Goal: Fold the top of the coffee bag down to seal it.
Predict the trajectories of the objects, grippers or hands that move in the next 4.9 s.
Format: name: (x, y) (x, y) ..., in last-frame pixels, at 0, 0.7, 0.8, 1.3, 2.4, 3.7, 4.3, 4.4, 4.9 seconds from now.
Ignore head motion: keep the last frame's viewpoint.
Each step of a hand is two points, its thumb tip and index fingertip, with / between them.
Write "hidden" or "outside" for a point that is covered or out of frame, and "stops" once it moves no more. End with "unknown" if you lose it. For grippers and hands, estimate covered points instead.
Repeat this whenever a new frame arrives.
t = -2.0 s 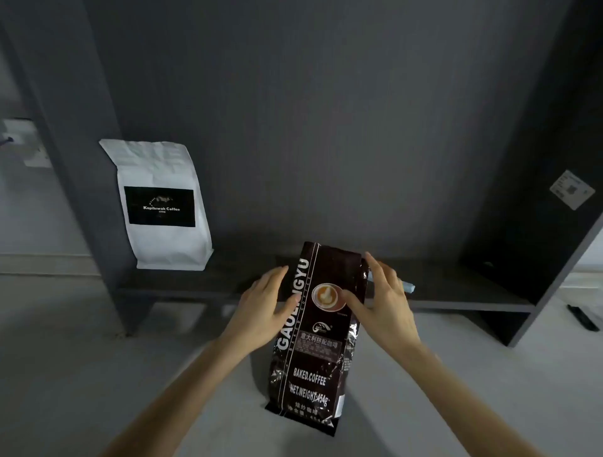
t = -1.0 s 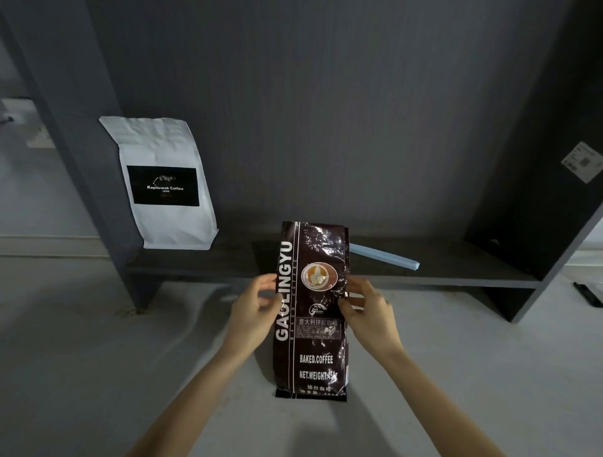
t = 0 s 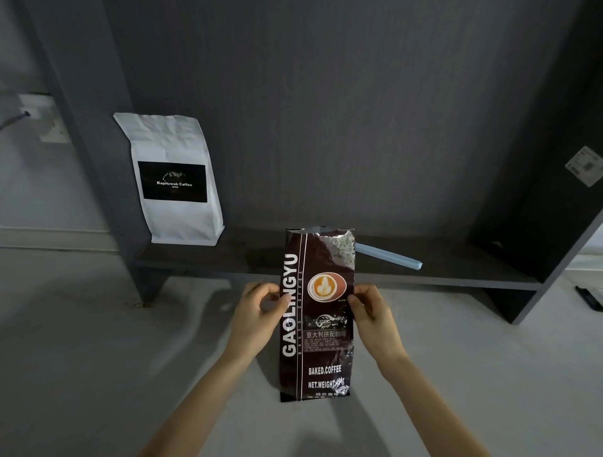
dark brown coffee bag: (318, 321) (319, 327) (318, 328) (305, 331) (299, 346) (301, 344) (302, 340) (302, 327) (299, 308)
left hand: (288, 295)/(288, 294) (293, 299)/(294, 294) (291, 300)/(293, 297) (276, 294)/(279, 288) (276, 290)/(283, 280) (278, 318)/(279, 308) (276, 309)/(279, 304) (277, 298)/(280, 289) (275, 281)/(268, 272)
right hand: (349, 295)/(344, 295) (354, 301)/(357, 296) (353, 300)/(350, 296) (342, 287)/(337, 285) (330, 300)/(328, 296) (329, 325)/(328, 317) (333, 317)/(327, 308) (331, 306)/(326, 296) (328, 284)/(330, 282)

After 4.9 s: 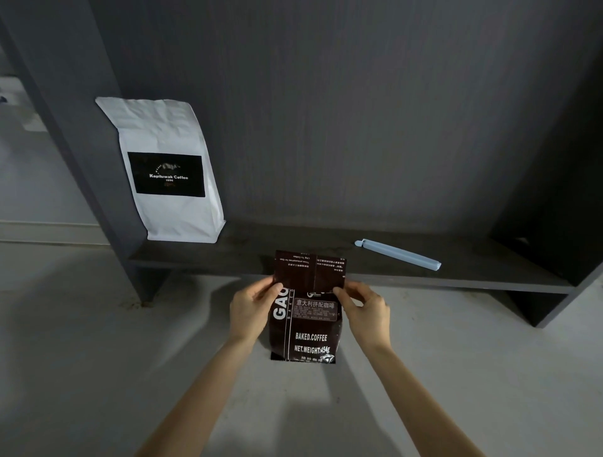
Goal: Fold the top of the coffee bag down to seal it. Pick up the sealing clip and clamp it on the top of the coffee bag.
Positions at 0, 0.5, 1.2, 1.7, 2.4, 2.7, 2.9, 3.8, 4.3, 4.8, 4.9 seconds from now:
light blue sealing clip: (399, 254) (399, 254) (399, 254) (399, 254) (404, 256) (406, 229) (386, 228) (322, 288) (310, 280) (302, 284) (303, 280)
left hand: (280, 283)/(273, 273) (284, 276)/(273, 256) (289, 250)/(290, 230) (382, 232)/(388, 214) (388, 256)/(387, 241) (383, 221)/(389, 204) (362, 215)/(366, 201) (272, 263)/(296, 256) (230, 261)/(254, 261) (237, 252)/(260, 250) (244, 247)/(266, 250)
right hand: (337, 288)/(340, 285) (334, 279)/(340, 266) (361, 263)/(361, 252) (424, 258)/(419, 247) (424, 261)/(417, 251) (429, 240)/(428, 230) (412, 240)/(409, 228) (325, 296)/(321, 270) (323, 297)/(321, 278) (341, 311)/(327, 304) (342, 308)/(329, 307)

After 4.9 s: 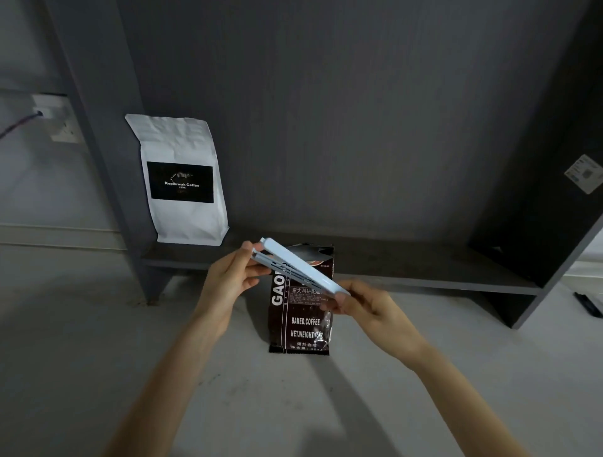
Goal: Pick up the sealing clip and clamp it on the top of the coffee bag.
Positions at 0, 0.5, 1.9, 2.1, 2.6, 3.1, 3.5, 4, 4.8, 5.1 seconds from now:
dark brown coffee bag: (301, 305) (301, 305) (307, 315) (307, 317) (306, 317) (305, 318) (306, 319) (306, 319) (307, 317) (307, 309)
light blue sealing clip: (301, 269) (338, 236) (315, 283) (309, 283) (308, 282) (306, 283) (306, 285) (304, 286) (306, 282) (305, 266)
left hand: (251, 241)/(270, 244) (270, 231)/(272, 233) (283, 289)/(285, 277) (285, 289)/(286, 277) (283, 291)/(286, 278) (279, 282)/(282, 269) (276, 280)/(275, 272) (275, 283)/(274, 277) (277, 299)/(277, 276) (280, 330)/(282, 310)
right hand: (334, 294)/(323, 292) (367, 256)/(357, 251) (347, 287)/(343, 272) (340, 289)/(337, 273) (338, 288)/(336, 274) (339, 288)/(337, 275) (339, 290)/(337, 278) (339, 291)/(338, 280) (335, 303)/(338, 286) (333, 329)/(336, 308)

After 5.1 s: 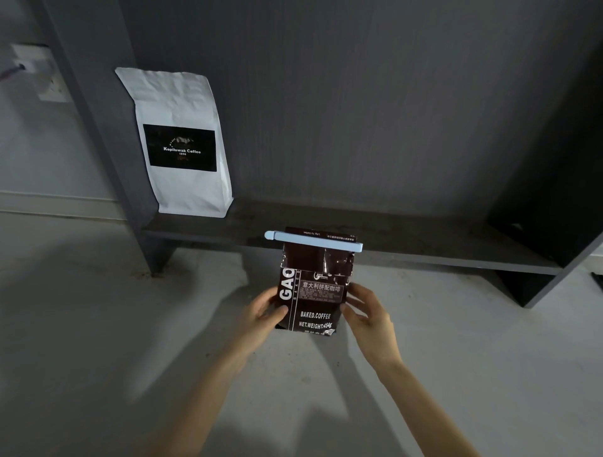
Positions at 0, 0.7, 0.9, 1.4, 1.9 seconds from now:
dark brown coffee bag: (315, 285) (308, 286) (299, 274) (278, 193) (264, 174)
light blue sealing clip: (314, 241) (305, 241) (292, 224) (274, 140) (260, 129)
left hand: (288, 306)/(289, 285) (280, 307)/(280, 288) (272, 294)/(272, 275) (245, 209)/(241, 190) (239, 191)/(234, 179)
right hand: (342, 306)/(346, 285) (338, 303)/(336, 289) (332, 285)/(328, 271) (315, 203)/(309, 189) (283, 204)/(286, 171)

